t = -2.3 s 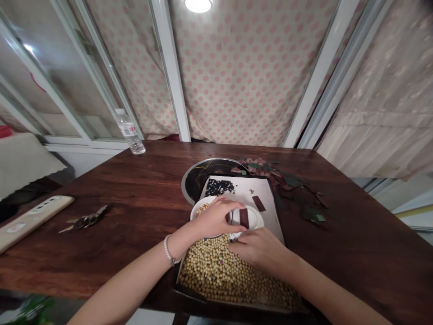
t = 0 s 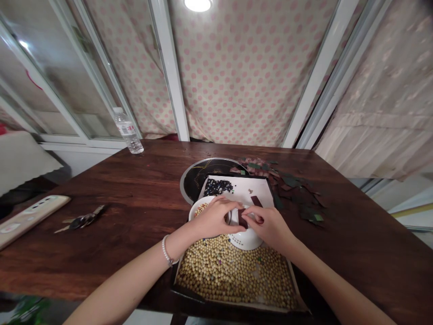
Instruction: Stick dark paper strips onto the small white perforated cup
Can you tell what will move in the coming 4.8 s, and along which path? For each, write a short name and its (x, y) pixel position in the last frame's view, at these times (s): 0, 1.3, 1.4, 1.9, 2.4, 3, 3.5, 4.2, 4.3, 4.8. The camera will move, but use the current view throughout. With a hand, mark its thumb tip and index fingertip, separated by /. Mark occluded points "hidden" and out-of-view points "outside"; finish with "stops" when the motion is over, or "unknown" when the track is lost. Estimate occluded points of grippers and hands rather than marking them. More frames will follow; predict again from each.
right hand: (246, 218)/(243, 219) (244, 221)/(243, 223) (245, 220)/(242, 222) (244, 222)/(242, 224) (245, 220)/(242, 222) (244, 232)/(243, 237) (235, 244)/(235, 247) (250, 219)/(243, 219) (250, 220)/(242, 220) (245, 216)/(241, 218)

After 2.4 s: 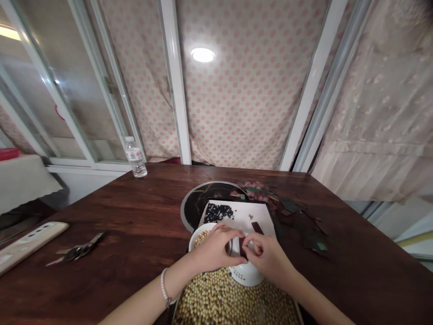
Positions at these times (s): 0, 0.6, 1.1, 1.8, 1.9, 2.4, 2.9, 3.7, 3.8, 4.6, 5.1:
right hand: (249, 251)/(246, 252) (249, 265)/(248, 271) (239, 279)/(240, 284) (254, 249)/(247, 250) (254, 250)/(246, 251) (249, 246)/(245, 248) (250, 247)/(247, 252) (248, 243)/(245, 246) (249, 246)/(246, 251) (249, 244)/(246, 247) (249, 243)/(246, 247)

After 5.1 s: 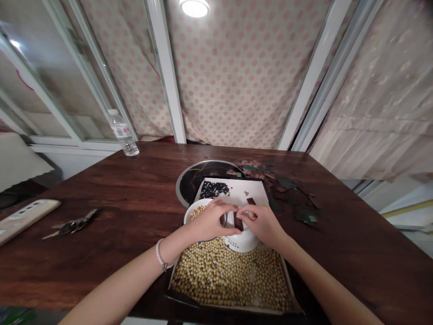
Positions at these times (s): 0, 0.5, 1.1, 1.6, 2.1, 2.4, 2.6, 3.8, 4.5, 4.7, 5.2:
right hand: (241, 216)/(238, 219) (241, 223)/(240, 228) (245, 221)/(241, 223) (242, 222)/(241, 226) (242, 220)/(240, 223) (242, 220)/(241, 224) (242, 220)/(240, 224) (235, 216)/(231, 218) (240, 244)/(238, 250) (243, 249)/(246, 257) (229, 253)/(233, 260)

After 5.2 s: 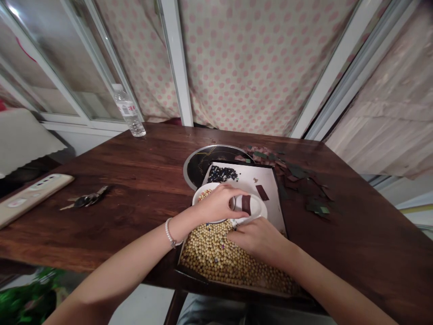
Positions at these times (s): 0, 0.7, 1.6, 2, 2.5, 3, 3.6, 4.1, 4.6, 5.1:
right hand: (235, 236)/(238, 242) (252, 205)/(248, 208) (254, 205)/(248, 206) (253, 208)/(249, 209) (254, 206)/(251, 209) (254, 211)/(252, 215) (253, 205)/(251, 207) (252, 203)/(251, 205) (253, 205)/(252, 208) (253, 211)/(252, 216)

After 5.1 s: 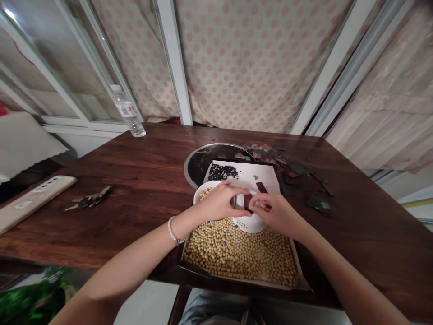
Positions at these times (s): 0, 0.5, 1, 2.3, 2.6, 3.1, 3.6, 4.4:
right hand: (254, 208)/(253, 212) (251, 202)/(249, 205) (244, 201)/(242, 204) (249, 232)/(252, 240) (256, 210)/(254, 212) (253, 204)/(251, 206) stops

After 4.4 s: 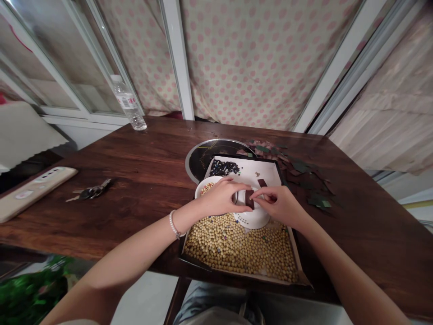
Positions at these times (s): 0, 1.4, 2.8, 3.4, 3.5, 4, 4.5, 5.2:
left hand: (252, 213)/(255, 191) (252, 213)/(254, 191) (252, 212)/(254, 192) (249, 214)/(252, 193) (249, 215)/(252, 194) (246, 219)/(250, 196) (248, 220)/(250, 194) (247, 215)/(250, 193)
right hand: (257, 200)/(251, 202) (256, 202)/(255, 204) (256, 200)/(253, 201) (252, 200)/(250, 203) (250, 199)/(248, 204) (248, 204)/(248, 210) (248, 201)/(247, 207) (249, 201)/(246, 204)

